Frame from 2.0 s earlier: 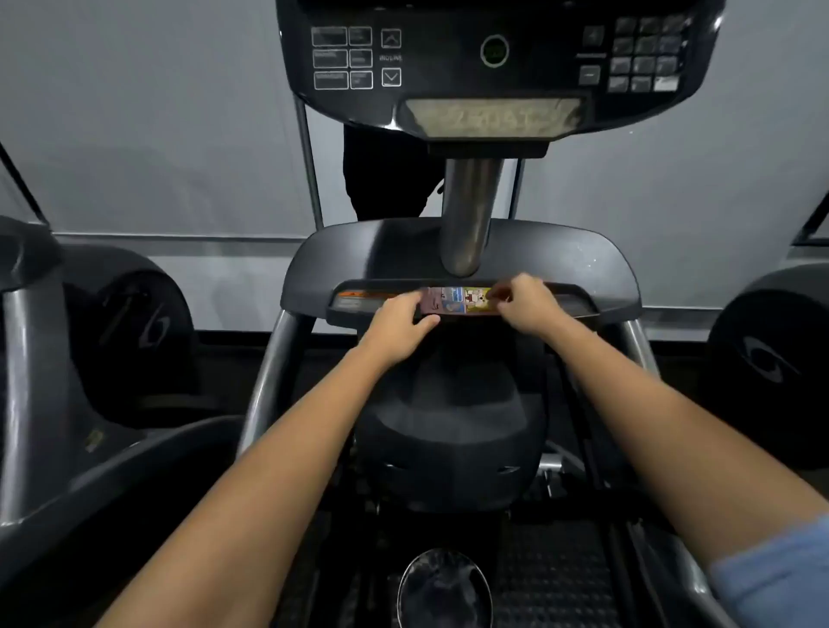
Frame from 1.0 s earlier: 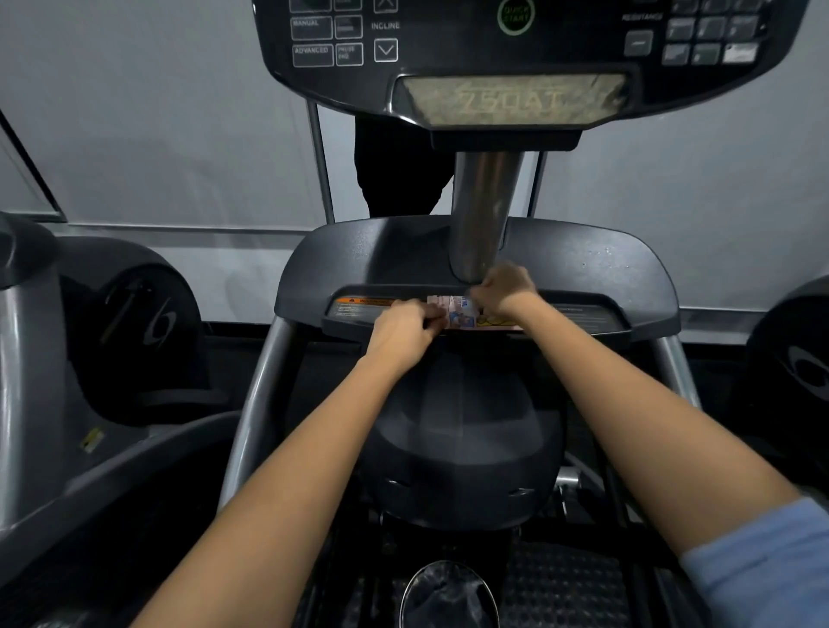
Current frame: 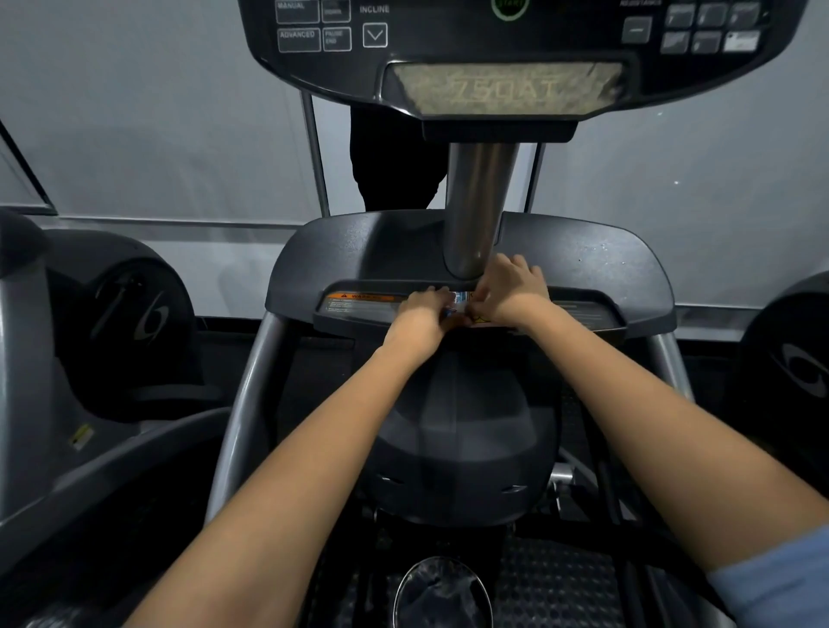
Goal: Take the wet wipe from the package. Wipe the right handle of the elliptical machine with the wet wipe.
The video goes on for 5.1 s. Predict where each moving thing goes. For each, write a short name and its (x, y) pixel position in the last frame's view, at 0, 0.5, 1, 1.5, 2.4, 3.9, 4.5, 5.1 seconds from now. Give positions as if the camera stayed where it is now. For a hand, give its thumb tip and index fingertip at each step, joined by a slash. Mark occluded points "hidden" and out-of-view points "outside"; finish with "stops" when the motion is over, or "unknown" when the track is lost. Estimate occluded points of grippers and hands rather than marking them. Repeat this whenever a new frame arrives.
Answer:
colorful wet wipe packet: (466, 309) (465, 311) (485, 306) (488, 311) (484, 320) stops
white wet wipe: hidden hidden (475, 233) (499, 299) (498, 293) hidden hidden hidden
left hand: (469, 320)/(452, 300) (462, 316)/(455, 299) (467, 319)/(455, 306) (484, 316)/(478, 298) (480, 289)/(473, 276) unknown
right hand: (467, 295)/(479, 282) (469, 286)/(471, 286) (507, 212)/(499, 215) (523, 294)/(518, 294) (508, 244)/(510, 255) unknown

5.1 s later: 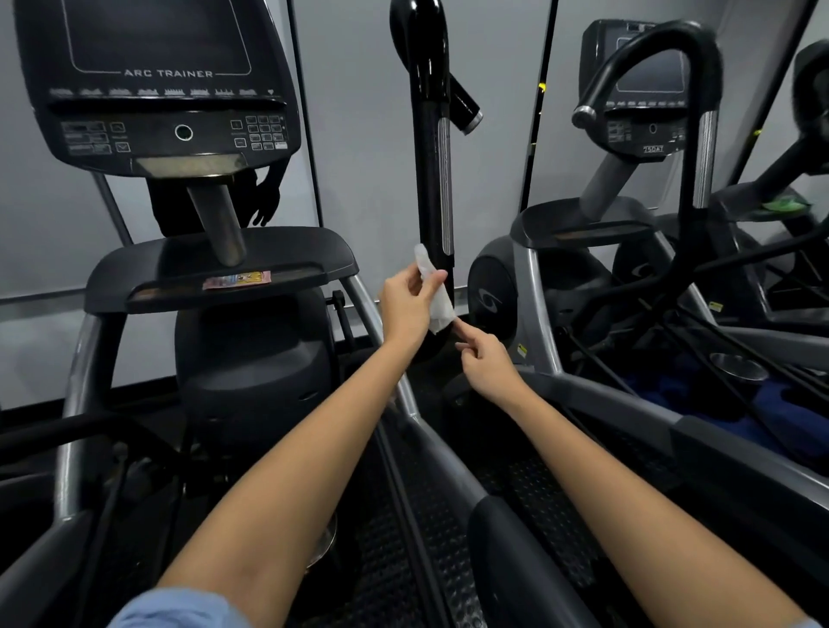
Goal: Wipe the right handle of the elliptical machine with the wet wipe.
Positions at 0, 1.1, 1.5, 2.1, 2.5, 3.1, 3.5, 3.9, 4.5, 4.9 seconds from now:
white wet wipe: (434, 291) (447, 280) (449, 290) (440, 320) (448, 305) (445, 319) (447, 342) (451, 322) (447, 226) (448, 203)
left hand: (444, 272)/(443, 277) (437, 316)/(455, 286) (444, 326)/(462, 294) (431, 284)/(444, 256) (432, 218)/(440, 165) (434, 217)/(439, 165) (435, 220)/(441, 168) (434, 219)/(440, 169) (441, 306)/(422, 251) (438, 339)/(427, 284)
right hand: (468, 353)/(454, 315) (468, 361)/(453, 323) (490, 336)/(488, 306) (446, 318)/(451, 275) (446, 361)/(432, 298) (451, 357)/(441, 302) (449, 293)/(430, 307) (452, 304)/(439, 313) (438, 240)/(427, 224) (447, 245)/(445, 181)

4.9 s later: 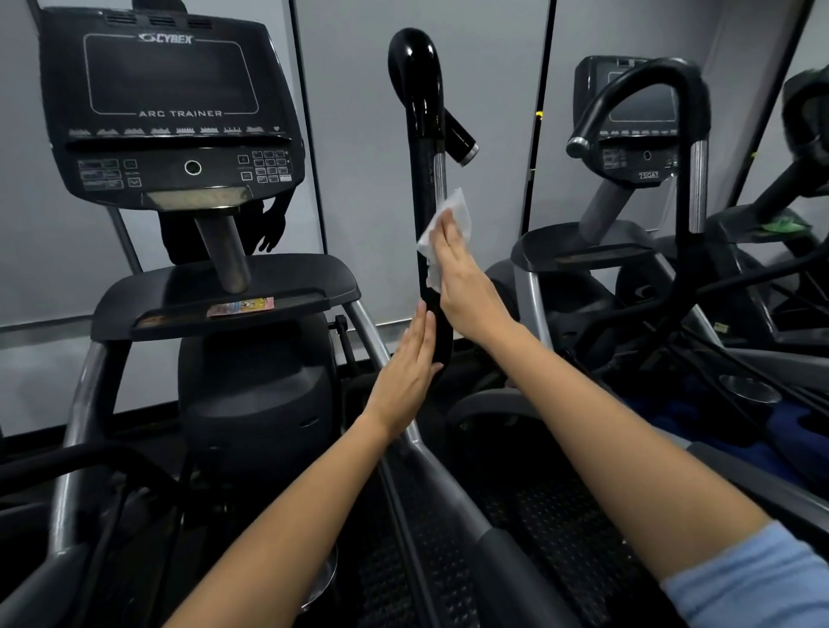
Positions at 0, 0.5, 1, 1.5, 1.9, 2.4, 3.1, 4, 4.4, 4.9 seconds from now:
white wet wipe: (444, 233) (442, 221) (425, 261) (438, 234) (437, 223) (437, 188) (437, 223) (447, 250) (448, 259) (437, 221)
right hand: (445, 274)/(441, 212) (453, 270)/(429, 211) (438, 303)/(417, 267) (445, 290)/(416, 245) (442, 286)/(419, 237) (442, 241)/(416, 183) (439, 235)/(449, 183) (441, 258)/(425, 259) (448, 258)/(442, 274) (440, 267)/(440, 205)

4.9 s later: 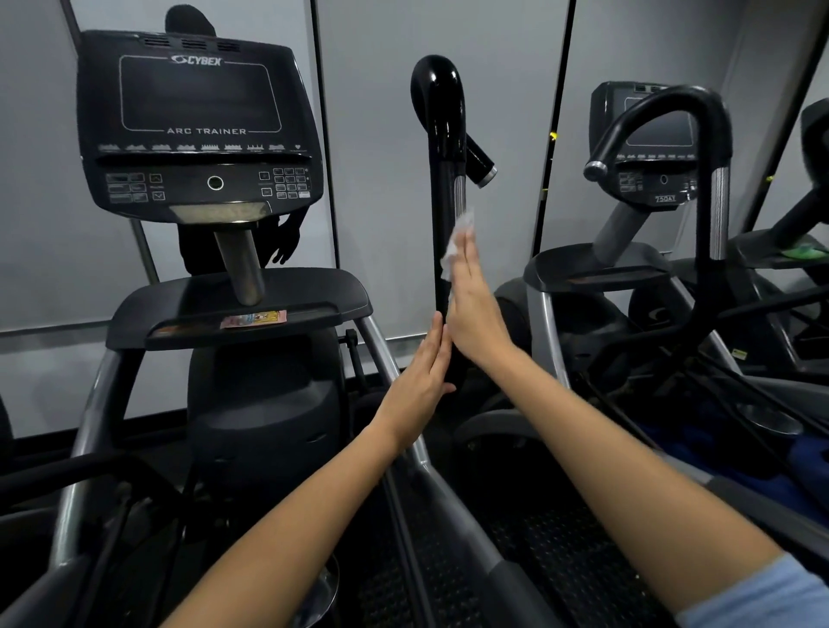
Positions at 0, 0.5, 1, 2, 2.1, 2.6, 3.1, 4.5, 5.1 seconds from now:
white wet wipe: (456, 242) (443, 225) (437, 273) (442, 192) (448, 183) (462, 178) (450, 176) (439, 175) (446, 158)
left hand: (454, 385)/(448, 322) (454, 403)/(447, 342) (445, 392)/(450, 337) (457, 373)/(438, 324) (454, 357)/(429, 307) (452, 333)/(436, 280) stops
right hand: (458, 288)/(459, 227) (449, 272)/(429, 228) (442, 324)/(438, 289) (445, 232)/(429, 190) (454, 225)/(435, 182) (464, 221)/(454, 170) (452, 215)/(439, 165) (443, 165)/(448, 165) (444, 213)/(432, 196)

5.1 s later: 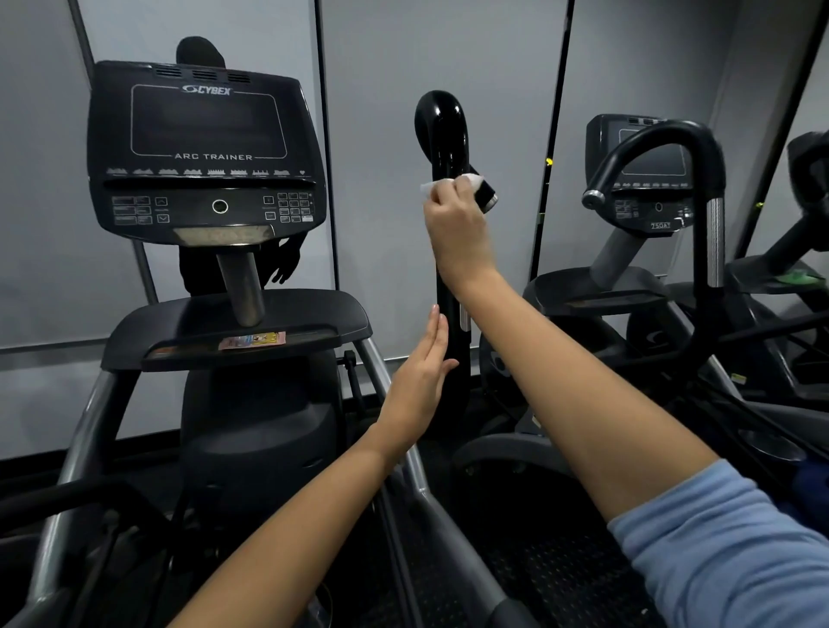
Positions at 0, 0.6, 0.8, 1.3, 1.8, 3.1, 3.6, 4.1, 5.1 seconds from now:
white wet wipe: (449, 188) (453, 187) (466, 214) (468, 223) (465, 240) (466, 328) (461, 339) (466, 300) (466, 306)
left hand: (450, 362)/(440, 310) (451, 362)/(440, 311) (453, 361)/(439, 309) (453, 363)/(441, 312) (453, 362)/(442, 312) (446, 268)/(436, 221) stops
right hand: (447, 241)/(435, 224) (458, 226)/(442, 214) (485, 204)/(468, 203) (470, 215)/(453, 191) (469, 238)/(451, 225) (466, 385)/(450, 329) (455, 393)/(444, 339) (453, 341)/(464, 292) (469, 309)/(471, 286)

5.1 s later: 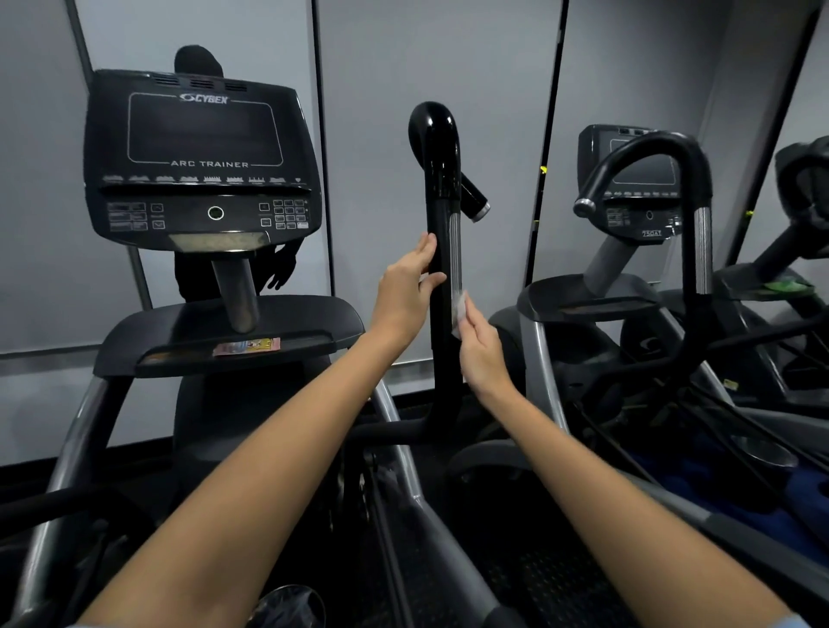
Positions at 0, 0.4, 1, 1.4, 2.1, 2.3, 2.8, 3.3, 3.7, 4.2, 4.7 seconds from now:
white wet wipe: (459, 312) (449, 260) (442, 217) (450, 225) (444, 155) (451, 150) (440, 152) (428, 177) (427, 159) (422, 147) (459, 138)
left hand: (437, 274)/(430, 233) (446, 311)/(421, 268) (445, 310)/(437, 274) (448, 308)/(430, 280) (451, 239)/(446, 210) (452, 237)/(452, 209) (450, 235)/(453, 203) (448, 238)/(451, 214) (450, 237)/(450, 217) (450, 236)/(445, 212) (449, 238)/(446, 211)
right hand: (461, 315)/(464, 292) (451, 283)/(458, 241) (440, 269)/(425, 215) (451, 266)/(435, 223) (462, 170)/(450, 167) (467, 156)/(450, 144) (454, 157)/(445, 151) (454, 207)/(442, 200) (449, 187)/(441, 190) (443, 170)/(434, 165) (462, 120)/(452, 135)

